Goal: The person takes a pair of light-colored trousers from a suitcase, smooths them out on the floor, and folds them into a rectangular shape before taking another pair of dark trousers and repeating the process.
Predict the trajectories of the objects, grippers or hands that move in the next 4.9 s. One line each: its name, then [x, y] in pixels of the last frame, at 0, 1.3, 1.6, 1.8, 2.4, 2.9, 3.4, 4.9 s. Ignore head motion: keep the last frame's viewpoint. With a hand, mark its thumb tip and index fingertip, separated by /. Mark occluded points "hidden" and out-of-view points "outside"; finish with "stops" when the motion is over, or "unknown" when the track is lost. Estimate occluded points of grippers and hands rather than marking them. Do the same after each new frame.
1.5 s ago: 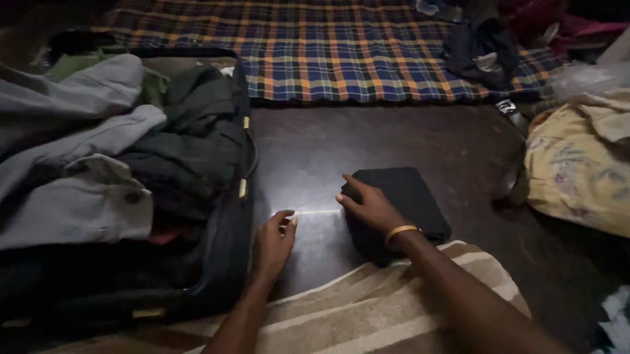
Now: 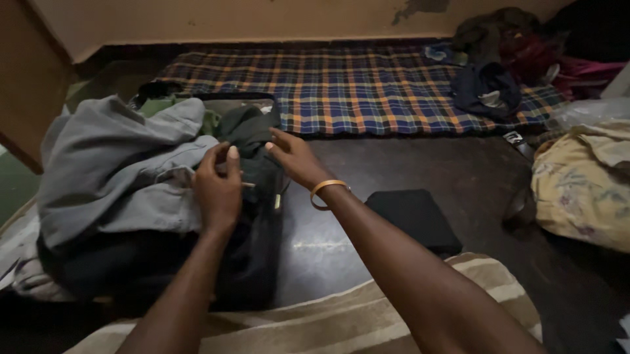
light gray trousers: [123, 162] [133, 160] [139, 160] [142, 158] [166, 137] [196, 147] [213, 135] [330, 144]
left hand: [234, 147]/[227, 142] [63, 162]/[33, 164] [103, 175]/[67, 189] [103, 174]/[82, 185] [209, 163]/[194, 156] [148, 123]/[128, 120] [155, 118]/[170, 128] [290, 123]/[266, 127]
right hand: [267, 145]/[271, 128] [210, 156]/[213, 147] [204, 154]/[206, 151] [205, 153]/[204, 153] [214, 126]/[220, 138] [240, 134]/[244, 135] [254, 104]/[251, 120] [380, 133]/[364, 132]

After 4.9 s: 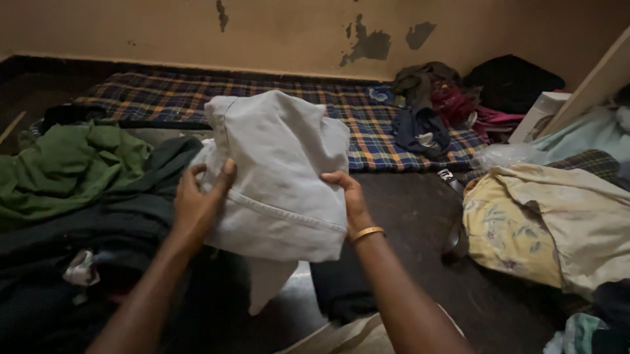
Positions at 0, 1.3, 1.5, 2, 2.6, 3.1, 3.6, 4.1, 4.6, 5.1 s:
light gray trousers: [278, 182] [298, 247] [304, 255] [311, 258] [312, 261] [311, 250] stops
left hand: [232, 166]/[205, 168] [255, 232]/[243, 231] [263, 239]/[247, 236] [278, 244]/[261, 235] [284, 244]/[274, 239] [276, 225]/[273, 224] [278, 210]/[286, 216] [266, 234]/[274, 242] [267, 258]/[259, 267] [260, 224]/[267, 225]
right hand: [327, 177]/[311, 174] [339, 227]/[325, 223] [347, 236]/[337, 233] [349, 244]/[352, 234] [329, 240]/[334, 222] [301, 278]/[309, 231] [304, 273]/[301, 230] [356, 215]/[355, 203] [370, 219]/[365, 202] [338, 222]/[338, 203]

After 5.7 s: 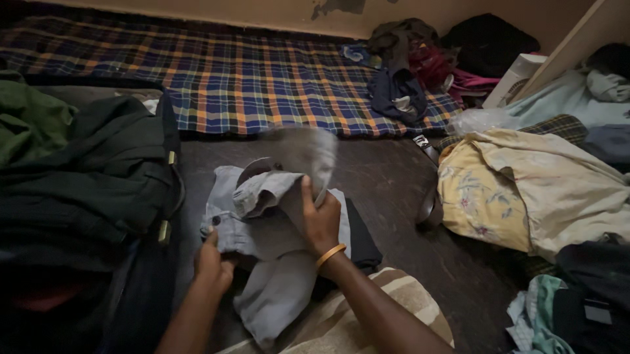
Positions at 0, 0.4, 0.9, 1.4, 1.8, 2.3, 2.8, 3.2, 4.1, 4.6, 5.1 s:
light gray trousers: [276, 228] [284, 224] [305, 216] [315, 218] [322, 219] [322, 222] [326, 222] [323, 219] stops
left hand: [213, 228]/[225, 225] [238, 192]/[242, 190] [281, 157]/[305, 163] [280, 224]/[264, 226] [294, 226]/[280, 236] [304, 236]/[281, 238] [325, 189]/[344, 208] [333, 207]/[335, 197] [388, 197]/[369, 175] [380, 227]/[365, 179] [385, 220]/[388, 184]
right hand: [305, 185]/[306, 208] [267, 224]/[288, 207] [349, 195]/[365, 179] [391, 194]/[409, 190] [399, 212]/[399, 211] [399, 218]/[403, 216] [397, 220]/[400, 217] [396, 218]/[395, 217] [400, 221]/[396, 217] [399, 226]/[392, 222] [405, 229]/[398, 223]

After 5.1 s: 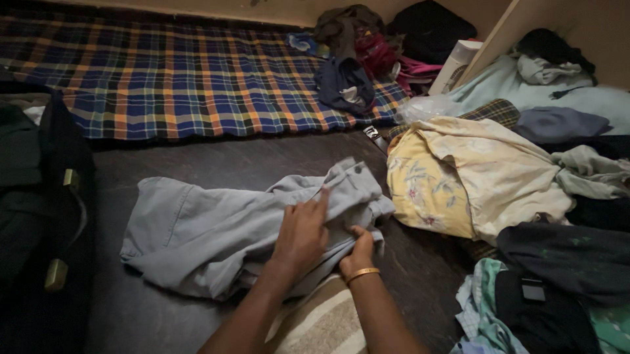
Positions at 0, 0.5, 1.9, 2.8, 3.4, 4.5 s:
left hand: [322, 228]/[322, 188] [336, 256]/[339, 229] [280, 232]/[264, 216] [234, 210]/[233, 206] [173, 243]/[151, 272] [189, 229]/[146, 220]
right hand: [351, 228]/[345, 222] [355, 209]/[339, 207] [352, 242]/[360, 237] [355, 236]/[371, 233] [356, 236]/[371, 236] [349, 234]/[352, 225]

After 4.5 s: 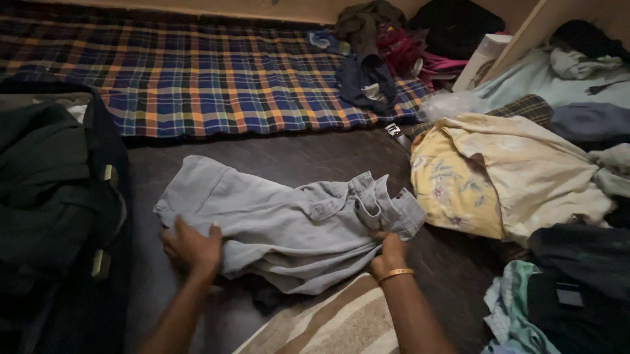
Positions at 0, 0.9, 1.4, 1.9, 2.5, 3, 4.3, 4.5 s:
light gray trousers: [290, 228] [266, 229] [254, 227] [251, 228] [253, 232] [260, 224] stops
left hand: [216, 226]/[175, 216] [318, 200]/[320, 202] [321, 235]/[310, 215] [315, 250]/[295, 222] [297, 243]/[292, 213] [302, 251]/[301, 215] [297, 227]/[251, 216] [293, 233]/[258, 211]
right hand: [372, 234]/[375, 224] [355, 246]/[342, 214] [315, 261]/[320, 234] [327, 240]/[330, 236] [319, 240]/[313, 242] [324, 230]/[336, 219] [299, 234]/[330, 230] [314, 220]/[319, 232]

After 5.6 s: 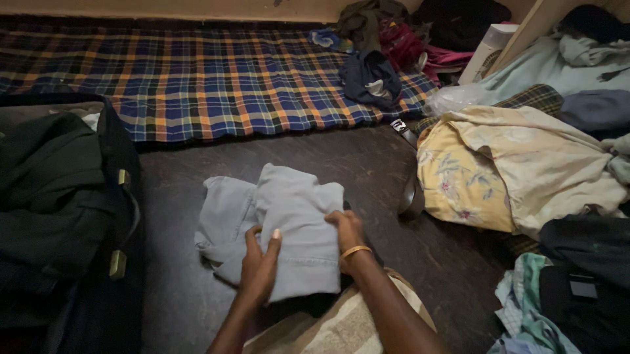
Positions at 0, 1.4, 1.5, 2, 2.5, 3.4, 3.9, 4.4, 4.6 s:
light gray trousers: [281, 233] [268, 242] [267, 242] [258, 242] [234, 242] [220, 247] [214, 257] [223, 258] [221, 256]
left hand: [275, 234]/[261, 230] [251, 243]/[248, 232] [254, 241]/[252, 239] [240, 247]/[227, 231] [208, 228]/[229, 237] [199, 273]/[198, 269] [185, 250]/[138, 229] [213, 227]/[218, 208] [209, 241]/[209, 216]
right hand: [329, 220]/[331, 221] [307, 226]/[315, 220] [303, 229]/[311, 217] [281, 232]/[295, 215] [239, 240]/[251, 211] [218, 257]/[246, 219] [215, 272]/[227, 224] [229, 277]/[224, 228] [230, 274]/[235, 215]

